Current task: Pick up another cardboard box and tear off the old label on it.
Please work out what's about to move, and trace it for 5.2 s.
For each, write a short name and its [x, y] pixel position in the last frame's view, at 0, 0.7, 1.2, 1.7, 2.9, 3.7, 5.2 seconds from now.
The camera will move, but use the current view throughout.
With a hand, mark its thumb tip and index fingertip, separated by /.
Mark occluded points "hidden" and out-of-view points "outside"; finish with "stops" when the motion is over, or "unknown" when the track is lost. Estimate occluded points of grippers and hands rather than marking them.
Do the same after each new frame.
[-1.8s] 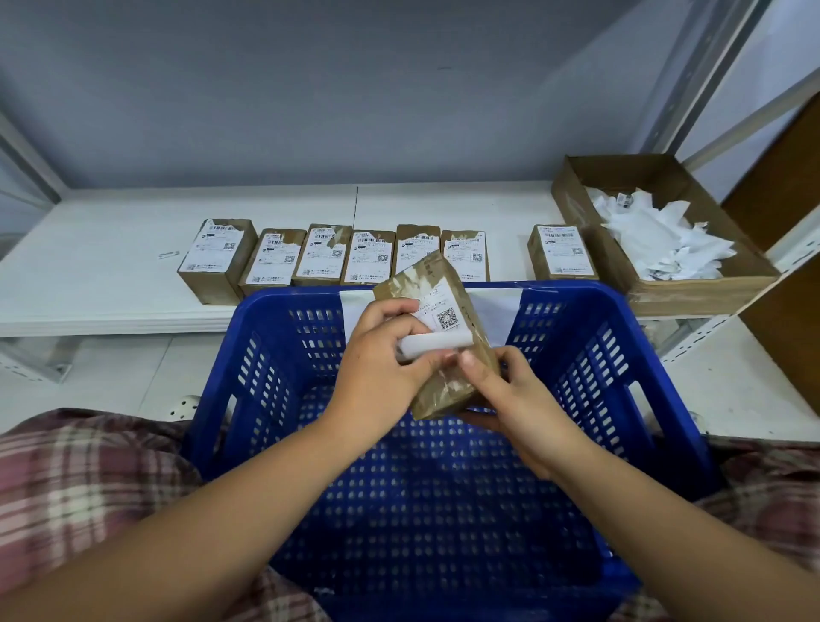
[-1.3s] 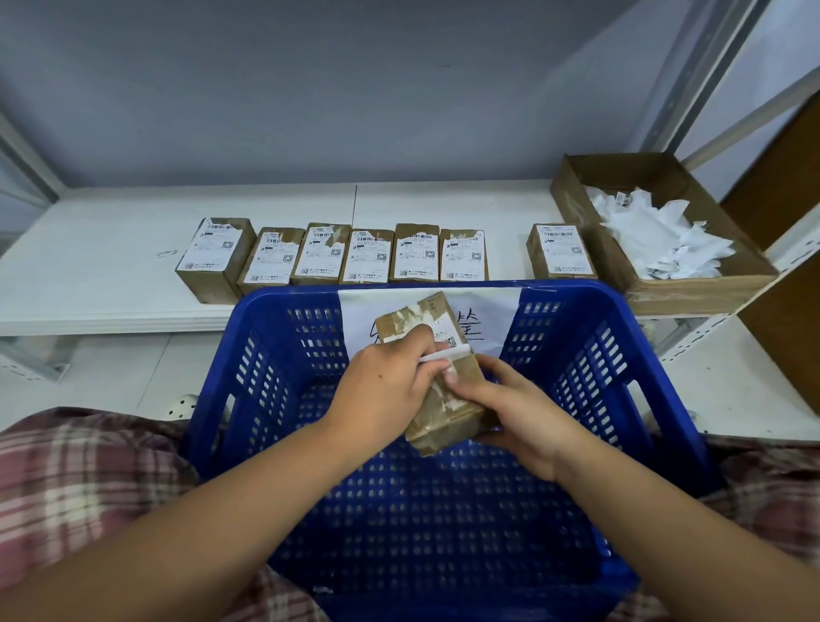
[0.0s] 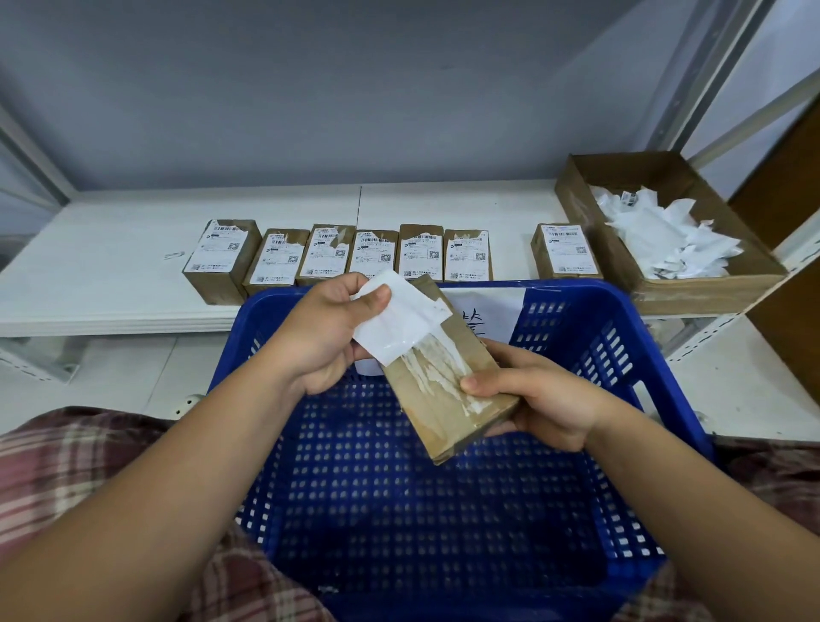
small taped cardboard box: [442, 372] [442, 359] [449, 351] [459, 343] [458, 245] stops
old white shipping label: [398, 317] [384, 291] [364, 287] [326, 271] [398, 269] [425, 272] [545, 274]
left hand: [388, 288]/[396, 295] [358, 262]/[371, 264] [342, 269]/[346, 267] [314, 254]/[316, 254] [383, 257]/[395, 267] [429, 278]/[395, 240] [535, 254]/[546, 242]
right hand: [458, 396]/[437, 352] [471, 378]/[441, 342] [473, 372]/[443, 346] [464, 376]/[468, 332] [474, 242]/[488, 255] [464, 250]/[462, 261] [561, 269]/[557, 263]

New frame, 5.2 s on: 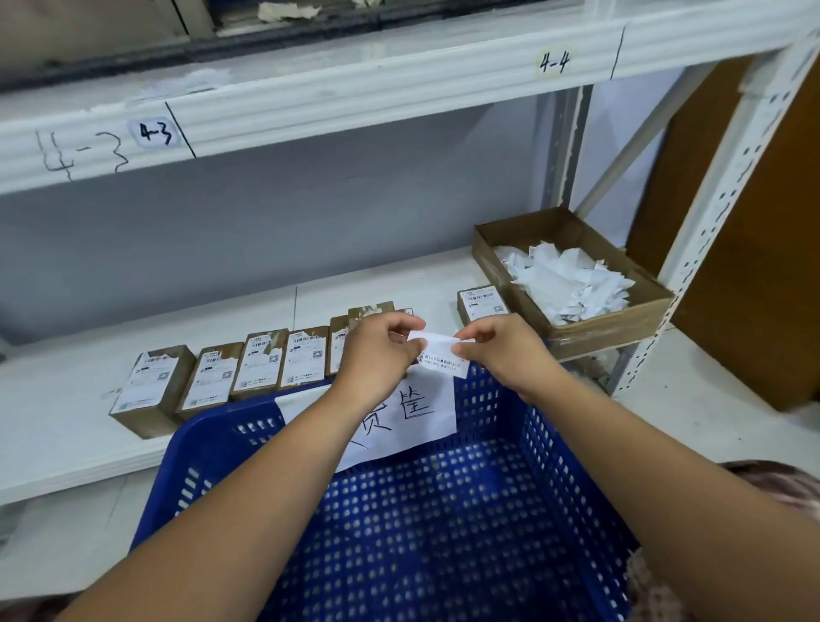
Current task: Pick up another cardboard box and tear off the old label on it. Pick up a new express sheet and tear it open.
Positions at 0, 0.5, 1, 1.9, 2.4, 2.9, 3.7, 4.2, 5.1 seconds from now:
printed express sheet: [192, 83] [192, 83] [192, 83] [192, 83] [192, 83] [159, 102] [329, 361] [374, 340] [386, 294]
printed express sheet: [192, 86] [192, 86] [192, 86] [192, 86] [192, 86] [158, 106] [309, 328] [318, 375] [221, 59]
left hand: [422, 338]/[429, 325] [462, 302]/[476, 301] [469, 340]/[486, 340] [286, 223]/[294, 199] [141, 143]/[150, 116] [34, 102]/[176, 138] [309, 352]/[324, 328] [310, 369]/[320, 356] [194, 59]/[166, 51]
right hand: [453, 344]/[449, 339] [584, 290]/[577, 280] [545, 314]/[548, 317] [346, 201]/[338, 190] [199, 102]/[173, 40] [186, 103]/[189, 108] [326, 357]/[345, 342] [382, 347]/[375, 365] [401, 304]/[391, 270]

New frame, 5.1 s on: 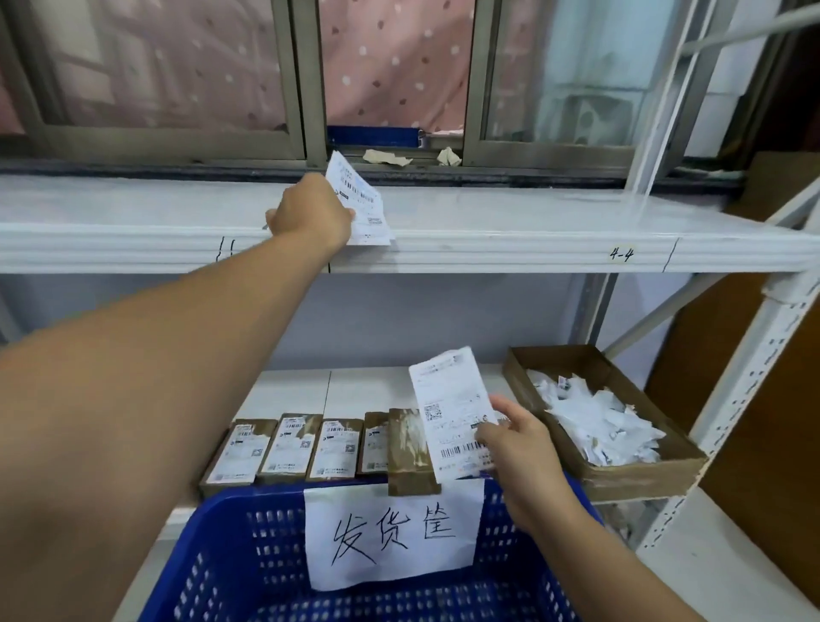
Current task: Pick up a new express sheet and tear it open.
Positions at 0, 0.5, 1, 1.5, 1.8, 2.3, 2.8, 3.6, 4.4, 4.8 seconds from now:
printed express sheet: [455, 413] [450, 438] [429, 499] outside outside [459, 609] [465, 612] [460, 616] outside outside
printed express sheet: [359, 203] [368, 221] [345, 222] [345, 222] [345, 222] hidden hidden hidden hidden hidden
left hand: [349, 205]/[327, 195] [357, 184]/[345, 184] [417, 469]/[419, 461] [389, 537]/[401, 541] [385, 536]/[400, 547] [400, 563]/[413, 571] [408, 568]/[423, 582] [413, 582]/[420, 601] [407, 567]/[420, 576] [406, 566]/[423, 567]
right hand: [475, 429]/[470, 395] [479, 400]/[480, 403] [437, 442]/[439, 444] [423, 565]/[423, 555] [428, 559]/[430, 536] [440, 554]/[440, 539] [444, 551]/[438, 552] [437, 560]/[432, 564] [426, 575]/[438, 527] [416, 585]/[409, 555]

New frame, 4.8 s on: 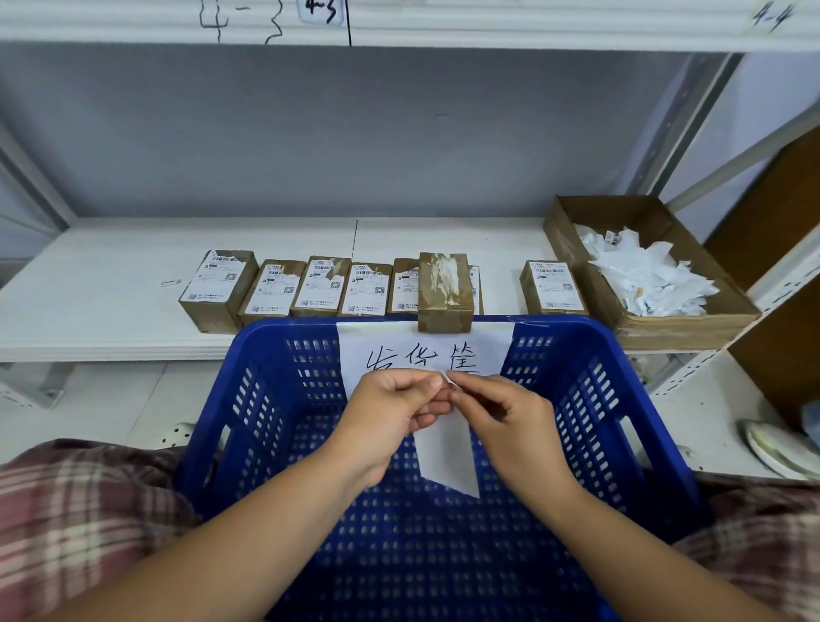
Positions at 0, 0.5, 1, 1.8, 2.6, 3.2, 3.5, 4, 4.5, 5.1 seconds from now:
printed express sheet: [447, 444] [453, 441] [437, 452] [427, 407] [428, 392] [426, 392] [415, 383] [411, 397] [407, 387] [435, 380]
white label backing paper: hidden hidden hidden [454, 373] [456, 369] [449, 375] [452, 374] [456, 397] [460, 394] [474, 378]
left hand: [438, 379]/[455, 380] [445, 384]/[454, 380] [447, 392]/[456, 396] [394, 345]/[412, 361] [446, 379]/[453, 394] [439, 373]/[450, 386] [419, 356]/[431, 385] [407, 351]/[398, 388] [403, 346]/[399, 369] [444, 414]/[445, 411]
right hand: [448, 394]/[443, 368] [454, 395]/[445, 366] [450, 394]/[438, 389] [501, 367]/[482, 370] [489, 363]/[447, 378] [448, 400]/[441, 422] [456, 390]/[447, 414] [468, 396]/[449, 392] [486, 390]/[473, 355] [486, 380]/[469, 375]

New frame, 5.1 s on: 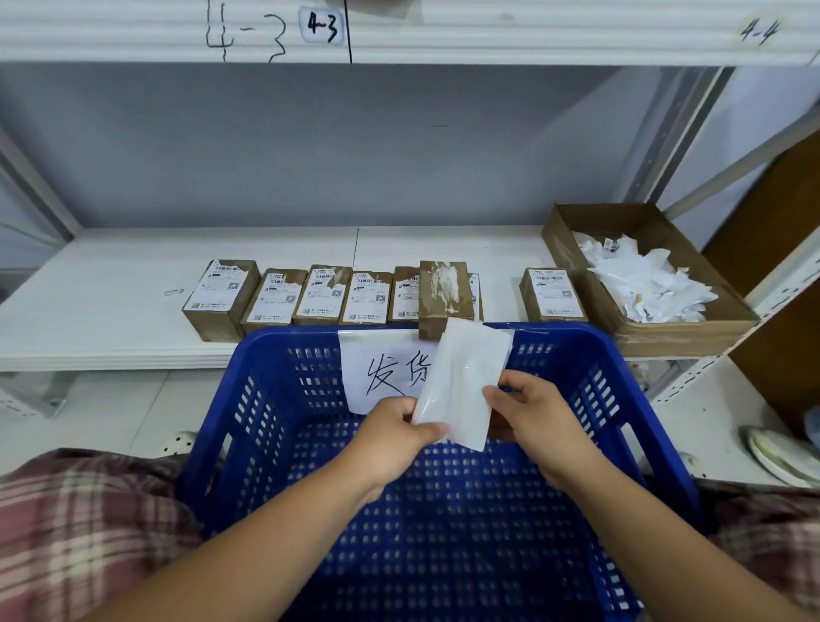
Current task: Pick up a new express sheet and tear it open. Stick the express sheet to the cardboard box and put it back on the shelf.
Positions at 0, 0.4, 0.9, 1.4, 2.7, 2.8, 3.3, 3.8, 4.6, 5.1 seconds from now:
printed express sheet: [436, 387] [415, 381] [367, 360] [360, 376] [459, 358] [457, 365] [415, 328] [436, 323] [465, 301] [474, 320]
white label backing paper: [474, 385] [477, 396] [468, 435] [500, 404] hidden hidden [441, 443] [507, 349] [618, 281] hidden
left hand: [444, 421]/[446, 418] [395, 374]/[397, 384] [332, 331]/[344, 334] [318, 346]/[341, 331] [407, 408]/[415, 391] [401, 403]/[415, 388] [427, 366]/[415, 347] [413, 337]/[422, 334] [445, 311]/[450, 308] [453, 327]/[459, 324]
right hand: [486, 387]/[469, 382] [502, 384]/[484, 372] [489, 415]/[464, 416] [518, 381]/[519, 360] [409, 450]/[440, 364] [408, 452]/[435, 362] [421, 437]/[423, 390] [521, 352]/[513, 348] [600, 300]/[626, 290] [608, 312]/[625, 317]

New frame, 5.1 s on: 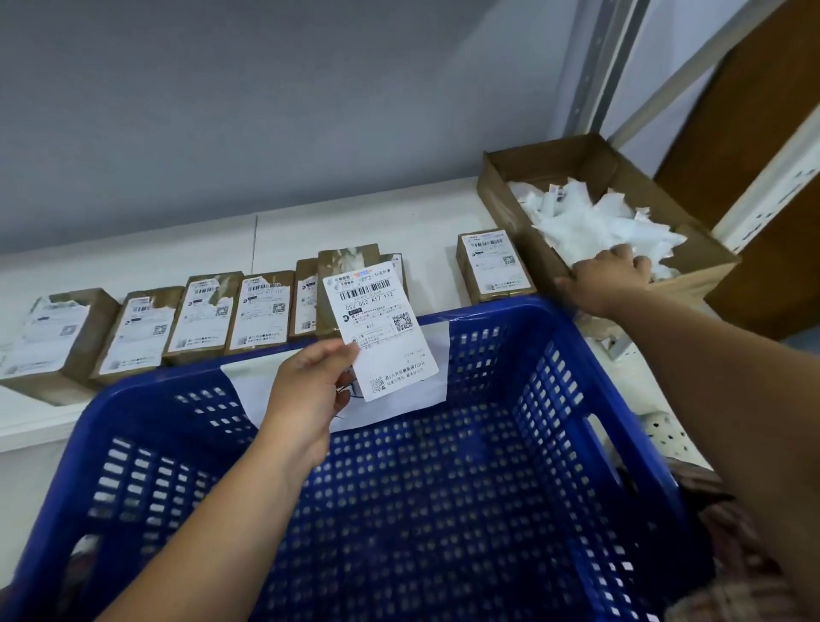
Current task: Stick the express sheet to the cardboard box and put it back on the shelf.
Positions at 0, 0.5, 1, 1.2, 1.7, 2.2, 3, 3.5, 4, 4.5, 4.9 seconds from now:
small taped cardboard box: [348, 285] [348, 285] [348, 285] [348, 285] [350, 299] [335, 330] [315, 437] [311, 448] [321, 445] [320, 451] [318, 454]
printed express sheet: [381, 330] [367, 317] [339, 275] [355, 275] [373, 256] [372, 264] [336, 398] [337, 420] [340, 418] [339, 424] [340, 425]
left hand: [353, 344]/[360, 340] [335, 328]/[343, 325] [311, 284]/[317, 288] [316, 277]/[317, 272] [332, 271]/[347, 293] [305, 319]/[292, 302] [276, 432]/[277, 384] [262, 452]/[289, 398] [269, 424]/[287, 397] [270, 425]/[288, 398] [271, 423]/[286, 405]
right hand: [558, 276]/[578, 277] [499, 250]/[503, 257] [365, 265]/[359, 287] [378, 282]/[381, 293] [388, 279]/[376, 276] [396, 289]/[371, 290] [376, 405]/[350, 417] [376, 419]/[358, 446] stops

